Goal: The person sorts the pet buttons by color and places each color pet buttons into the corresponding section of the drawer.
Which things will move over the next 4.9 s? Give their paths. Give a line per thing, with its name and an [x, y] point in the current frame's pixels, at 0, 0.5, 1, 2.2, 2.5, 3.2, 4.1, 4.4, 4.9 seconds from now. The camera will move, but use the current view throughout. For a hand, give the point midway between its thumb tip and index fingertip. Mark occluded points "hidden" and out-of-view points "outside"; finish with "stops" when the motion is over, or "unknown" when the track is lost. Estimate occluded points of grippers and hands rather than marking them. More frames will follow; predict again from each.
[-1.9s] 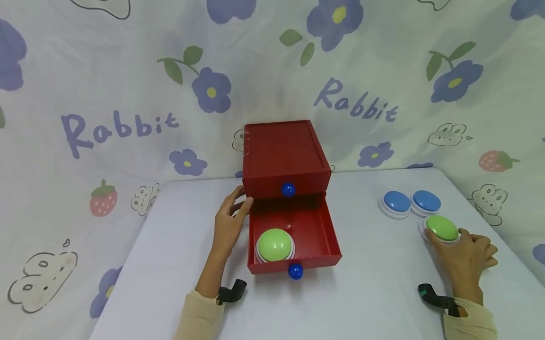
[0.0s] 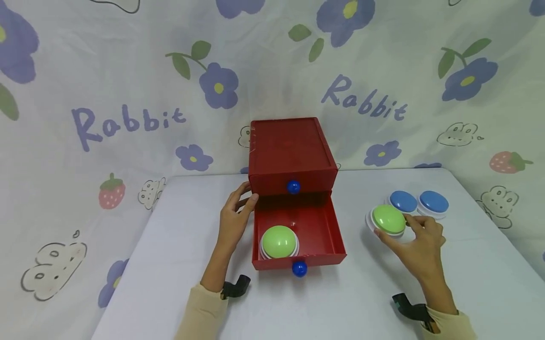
green pet button: [387, 221] [374, 215] [357, 216] [311, 232] [314, 235] [313, 224] stops
red drawer with blue knob: [298, 237] [298, 237] [298, 237] [298, 237] [298, 237] [298, 237] [298, 227] stops
right hand: [384, 227] [371, 222] [352, 224] [318, 226] [317, 233] [295, 279] [290, 258] [289, 253] [288, 250]

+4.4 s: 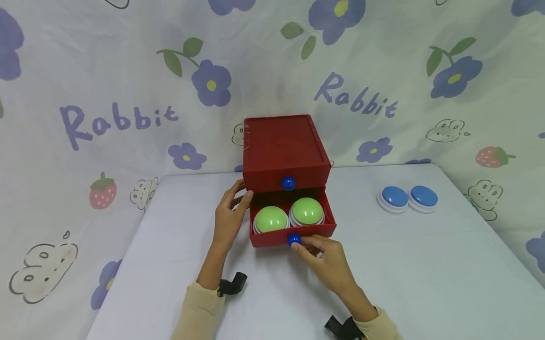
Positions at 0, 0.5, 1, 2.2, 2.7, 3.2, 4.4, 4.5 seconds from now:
red drawer with blue knob: [292, 221] [292, 220] [292, 216] [287, 200] stops
red drawer with blue knob: hidden hidden hidden [284, 215] [285, 214] [284, 214] [289, 238] [289, 241]
right hand: [284, 249] [284, 246] [285, 239] [279, 209] [280, 218] [278, 222] [283, 269] [284, 274]

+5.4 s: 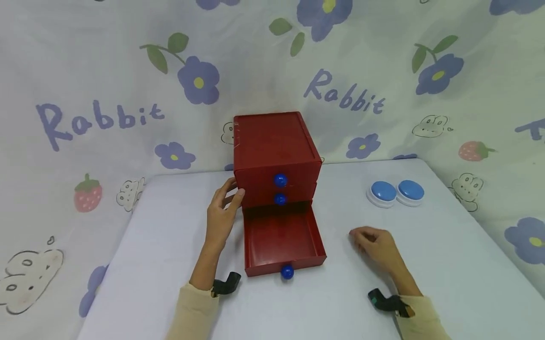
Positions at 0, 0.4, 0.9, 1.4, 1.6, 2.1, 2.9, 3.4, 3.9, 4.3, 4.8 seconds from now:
blue pet button: [382, 194] [383, 193] [383, 194] [378, 194] [373, 196] [359, 208] [326, 219] [295, 229] [281, 234] [271, 238] [270, 247]
right hand: [346, 235] [382, 199] [379, 196] [375, 197] [370, 201] [355, 212] [321, 225] [289, 234] [274, 239] [264, 243] [313, 215]

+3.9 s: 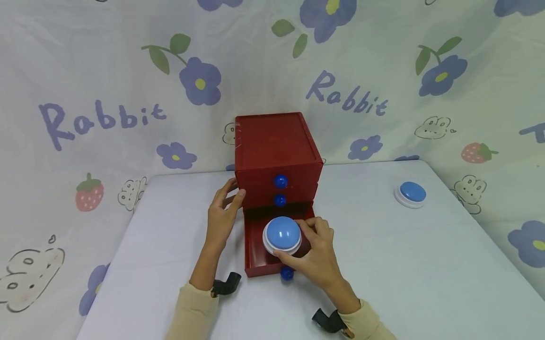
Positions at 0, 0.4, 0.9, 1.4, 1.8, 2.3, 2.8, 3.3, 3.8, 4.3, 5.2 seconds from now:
blue pet button: [282, 235] [272, 239] [270, 249] stops
blue pet button: [411, 194] [411, 194] [411, 194] [411, 194] [412, 192] [412, 192] [401, 193] [366, 209] [344, 218] [314, 226] [296, 228]
right hand: [275, 240] [265, 244] [314, 217] [390, 204] [409, 197] [409, 195] [397, 196] [363, 214] [339, 223] [309, 231] [299, 229]

